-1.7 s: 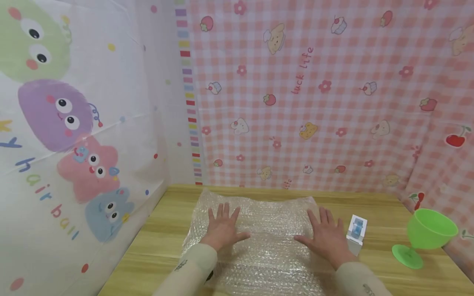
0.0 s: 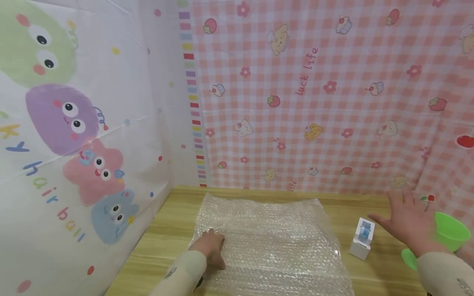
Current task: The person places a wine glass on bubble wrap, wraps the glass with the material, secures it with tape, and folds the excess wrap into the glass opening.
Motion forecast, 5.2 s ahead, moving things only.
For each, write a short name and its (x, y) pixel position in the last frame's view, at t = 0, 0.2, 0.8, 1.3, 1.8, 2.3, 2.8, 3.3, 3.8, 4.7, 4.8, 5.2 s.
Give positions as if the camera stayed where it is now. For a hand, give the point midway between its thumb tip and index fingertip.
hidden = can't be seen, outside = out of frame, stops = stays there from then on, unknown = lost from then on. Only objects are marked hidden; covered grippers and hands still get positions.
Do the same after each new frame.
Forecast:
green plastic wine glass: (444, 237) (444, 237) (444, 237) (444, 237) (430, 238) (425, 235) (416, 212) (394, 200) (375, 191) (340, 201) (338, 203) (332, 217)
right hand: (369, 200) (386, 198) (437, 201) (438, 213) (432, 219) (428, 218) (416, 197) (389, 182) (369, 175) (335, 183) (333, 185) (324, 198)

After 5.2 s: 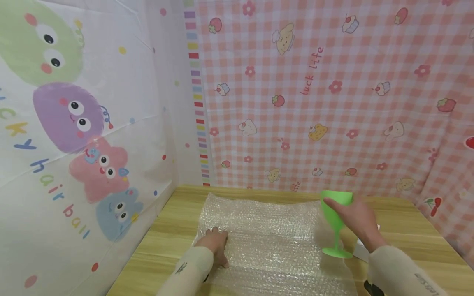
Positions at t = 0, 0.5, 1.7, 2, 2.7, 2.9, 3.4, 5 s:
green plastic wine glass: (336, 220) (331, 235) (329, 254) stops
left hand: (226, 248) (226, 248) (226, 247) (226, 248) (226, 248) (226, 248) (225, 249) (318, 239)
right hand: (328, 199) (321, 214) (321, 234) stops

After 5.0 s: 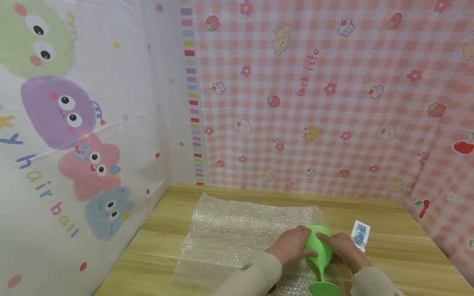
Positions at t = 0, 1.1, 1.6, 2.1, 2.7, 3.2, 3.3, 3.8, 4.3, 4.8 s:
green plastic wine glass: (320, 253) (318, 253) (317, 252) (315, 253) (307, 250) (305, 251) (304, 251) (299, 250) (297, 249) (294, 249)
left hand: (310, 239) (310, 238) (312, 239) (307, 240) (299, 237) (297, 235) (297, 235) (293, 234) (292, 234) (287, 234)

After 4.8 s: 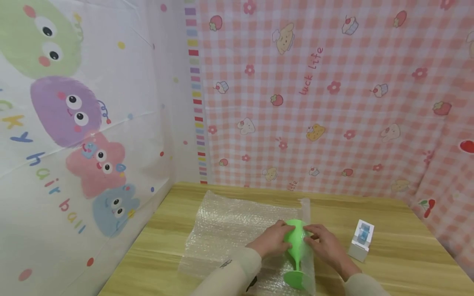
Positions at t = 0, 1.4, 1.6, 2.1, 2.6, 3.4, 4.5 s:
green plastic wine glass: (297, 247) (293, 247) (291, 246) (293, 247) (288, 246) stops
left hand: (290, 232) (290, 230) (288, 230) (290, 230) (284, 229) (284, 228) (279, 229)
right hand: (299, 229) (291, 228) (292, 229) (295, 231) (288, 229) (287, 230) (283, 227)

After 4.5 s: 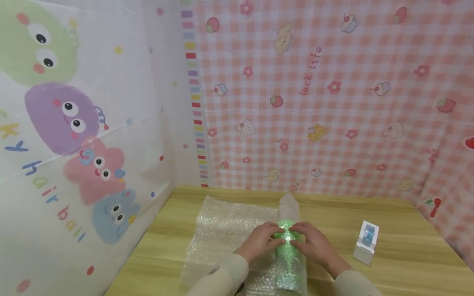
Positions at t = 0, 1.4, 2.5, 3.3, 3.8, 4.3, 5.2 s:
green plastic wine glass: (288, 249) (285, 248) (282, 249) (283, 249) (282, 249) (280, 249) (276, 249)
left hand: (282, 232) (277, 232) (277, 232) (278, 231) (276, 230) (273, 231) (268, 231)
right hand: (286, 231) (284, 232) (281, 233) (283, 233) (281, 232) (279, 232) (274, 232)

